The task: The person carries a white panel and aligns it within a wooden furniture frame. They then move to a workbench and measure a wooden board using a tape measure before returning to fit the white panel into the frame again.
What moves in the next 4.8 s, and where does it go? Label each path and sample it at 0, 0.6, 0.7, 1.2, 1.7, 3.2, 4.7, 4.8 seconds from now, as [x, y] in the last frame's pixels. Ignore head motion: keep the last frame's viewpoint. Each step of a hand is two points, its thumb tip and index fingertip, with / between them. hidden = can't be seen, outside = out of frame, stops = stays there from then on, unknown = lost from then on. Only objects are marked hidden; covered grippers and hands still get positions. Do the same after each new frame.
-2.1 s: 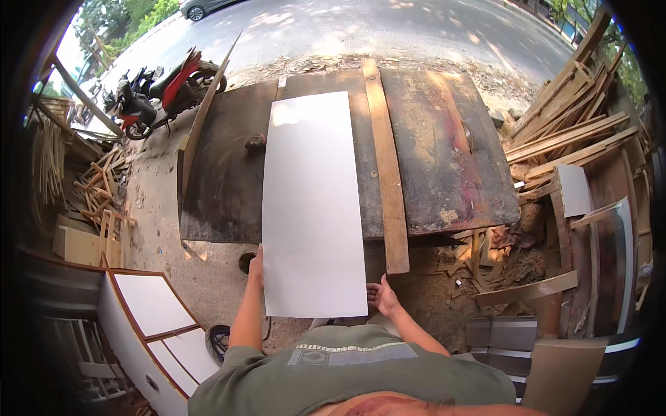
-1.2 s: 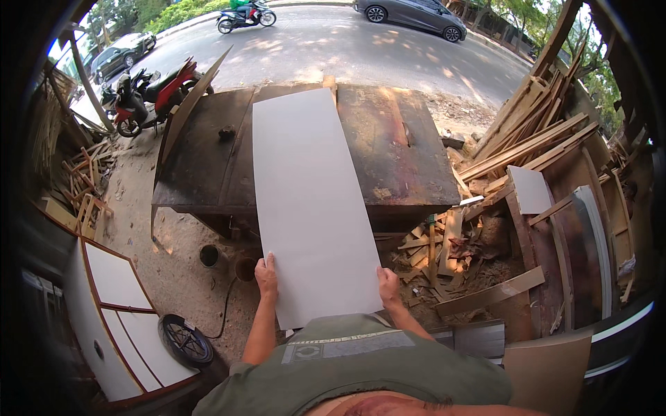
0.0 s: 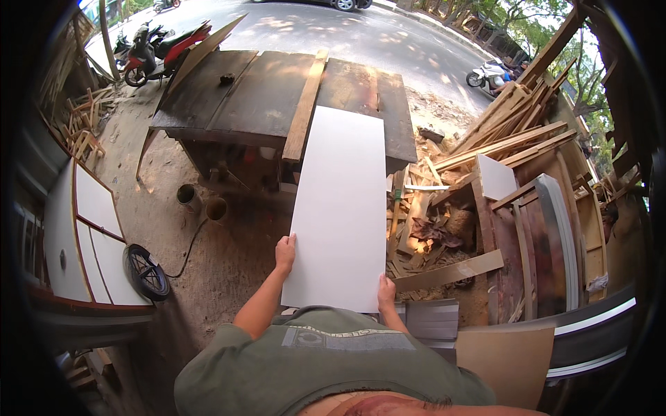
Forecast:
white rectangular panel: [340, 206] [338, 193] [337, 192] [337, 186] [339, 183] [341, 154] [345, 123] [351, 115]
left hand: [294, 235]/[292, 247] [292, 220]/[291, 233] [291, 219]/[290, 232] [291, 215]/[294, 225] [293, 210]/[296, 220] [296, 179]/[297, 187] [301, 167]/[294, 163] [319, 165]/[313, 154]
right hand: [383, 274]/[377, 282] [379, 260]/[373, 269] [379, 259]/[373, 267] [380, 252]/[373, 260] [380, 249]/[373, 258] [376, 214]/[373, 225] [376, 167]/[373, 178] [380, 165]/[378, 175]

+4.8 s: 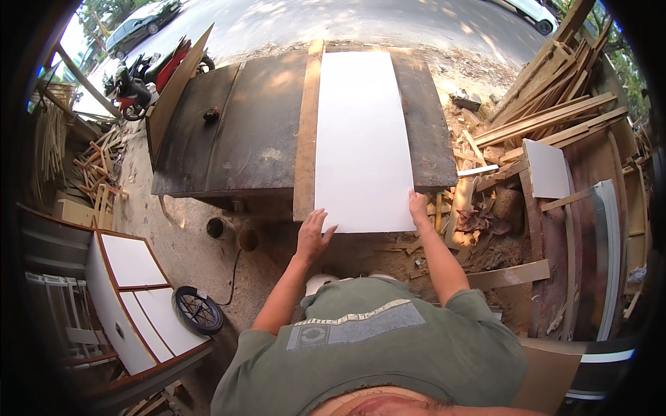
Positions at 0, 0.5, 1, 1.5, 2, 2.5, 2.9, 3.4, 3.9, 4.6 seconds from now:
white rectangular panel: [362, 137] [354, 139] [351, 127] [354, 103] [354, 88] [353, 73] [354, 66] [355, 63] [354, 63] [353, 56]
left hand: [335, 227]/[324, 213] [349, 237]/[341, 206] [349, 221]/[340, 191] [348, 189]/[337, 162] [347, 166]/[336, 140] [345, 142]/[336, 119] [346, 128]/[335, 107] unknown
right hand: [411, 189]/[409, 199] [364, 237]/[373, 201] [362, 223]/[372, 185] [357, 191]/[368, 156] [355, 168]/[367, 135] [353, 143]/[364, 113] [352, 128]/[363, 102] [350, 120]/[362, 95] [349, 114]/[361, 92] [352, 88]/[352, 78]

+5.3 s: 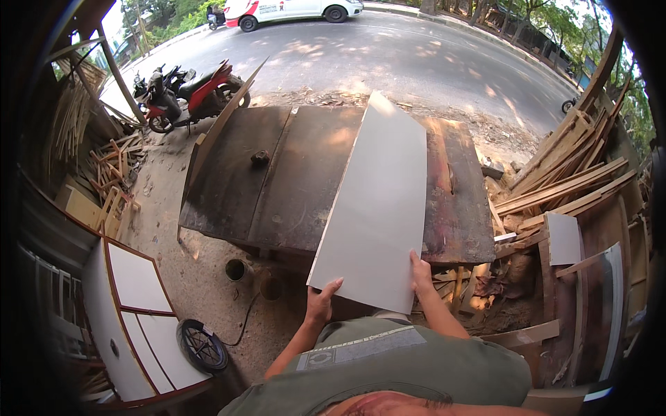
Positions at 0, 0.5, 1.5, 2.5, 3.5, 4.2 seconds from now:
white rectangular panel: [379, 198] [334, 233] [379, 331] [372, 342] [425, 400] outside
left hand: [340, 281]/[334, 268] [298, 321]/[303, 310] [340, 357]/[339, 359] [273, 194]/[276, 181] [443, 408]/[436, 371] outside
right hand: [411, 251]/[404, 256] [382, 273]/[383, 278] [409, 361]/[421, 353] [409, 402]/[415, 402] outside outside

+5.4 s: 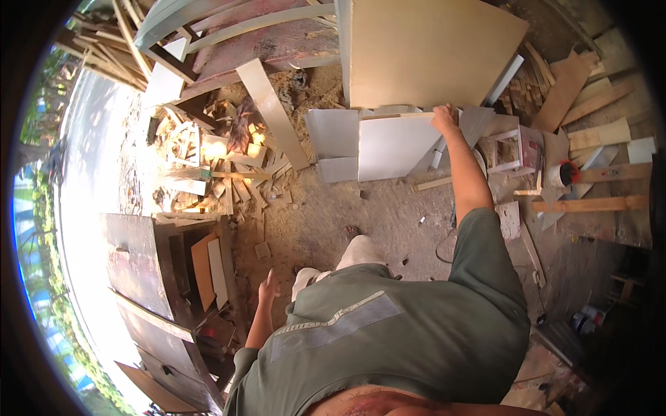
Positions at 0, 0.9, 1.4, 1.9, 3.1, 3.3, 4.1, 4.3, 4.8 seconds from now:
white rectangular panel: [401, 144] [366, 146] [366, 146] [366, 146] hidden hidden hidden hidden hidden
left hand: [272, 272]/[278, 285] [219, 302]/[224, 297] [202, 303]/[199, 297] [201, 303]/[195, 295] [289, 317]/[301, 311] [284, 334]/[296, 332] [285, 352]/[295, 348] [290, 352]/[300, 348] [285, 355]/[293, 351]
right hand: [437, 119]/[438, 115] [340, 238]/[344, 234] [326, 238]/[335, 235] [315, 233]/[323, 228] [247, 265]/[248, 257] [225, 287]/[223, 280] [194, 326]/[198, 317] stops

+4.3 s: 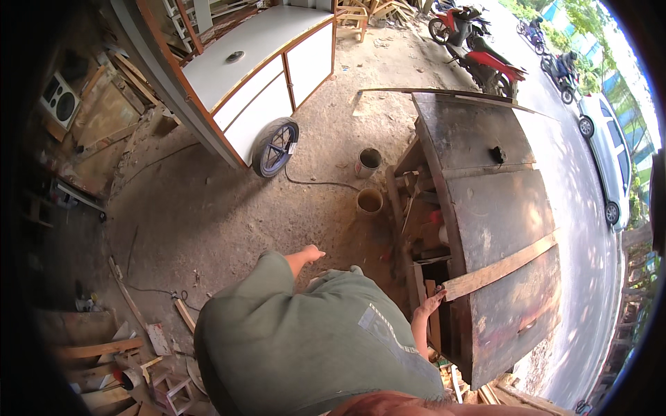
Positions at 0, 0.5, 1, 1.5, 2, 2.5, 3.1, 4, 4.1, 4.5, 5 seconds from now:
black and orange tape measure: [497, 155] [497, 155] [497, 155] [497, 155] [497, 155] [497, 155] [497, 155] [497, 155] [497, 155] [489, 158] [353, 98]
left hand: [326, 253]/[316, 255] [332, 248]/[323, 253] [326, 246]/[320, 249] [324, 238]/[318, 241] [324, 248]/[317, 248] [321, 238]/[315, 241] [315, 256]/[308, 262] [288, 255]/[286, 263] [285, 258]/[283, 266] [262, 208]/[259, 218] [337, 97]/[337, 112]
right hand: [447, 291]/[441, 285] [447, 289]/[442, 288] [441, 287]/[436, 284] [438, 285]/[433, 285] [441, 289]/[438, 288] [442, 297]/[431, 293] [462, 268]/[473, 269] [489, 165]/[504, 156] [487, 163]/[502, 154] [488, 159]/[498, 159] [354, 118]/[359, 111]

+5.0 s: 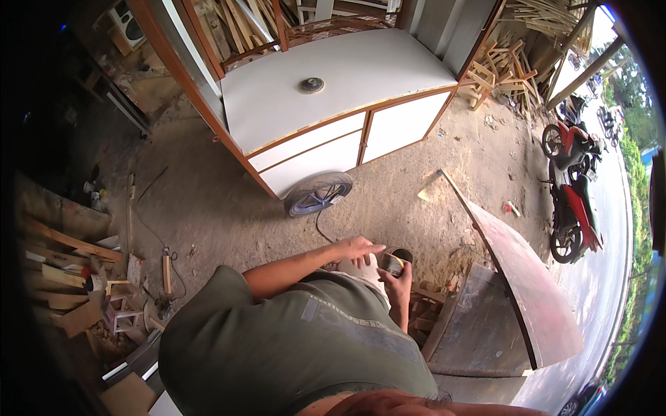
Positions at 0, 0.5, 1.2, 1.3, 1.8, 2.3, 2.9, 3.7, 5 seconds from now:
black and orange tape measure: [392, 265] [361, 205] [366, 186] [339, 158] [298, 115] [313, 139] [313, 143] [330, 197] outside
left hand: [378, 247]/[372, 255] [358, 203]/[354, 208] [265, 106]/[262, 110] [286, 127]/[273, 118] [295, 141]/[282, 118] [295, 141]/[283, 118] [295, 140]/[281, 119] [325, 137]/[337, 146] [390, 408]/[384, 401]
right hand: [384, 273]/[397, 264] [362, 212]/[362, 201] [373, 204]/[370, 196] [343, 173]/[344, 171] [295, 124]/[301, 127] [313, 156]/[321, 151] [312, 159]/[321, 154] [315, 205]/[327, 189] outside

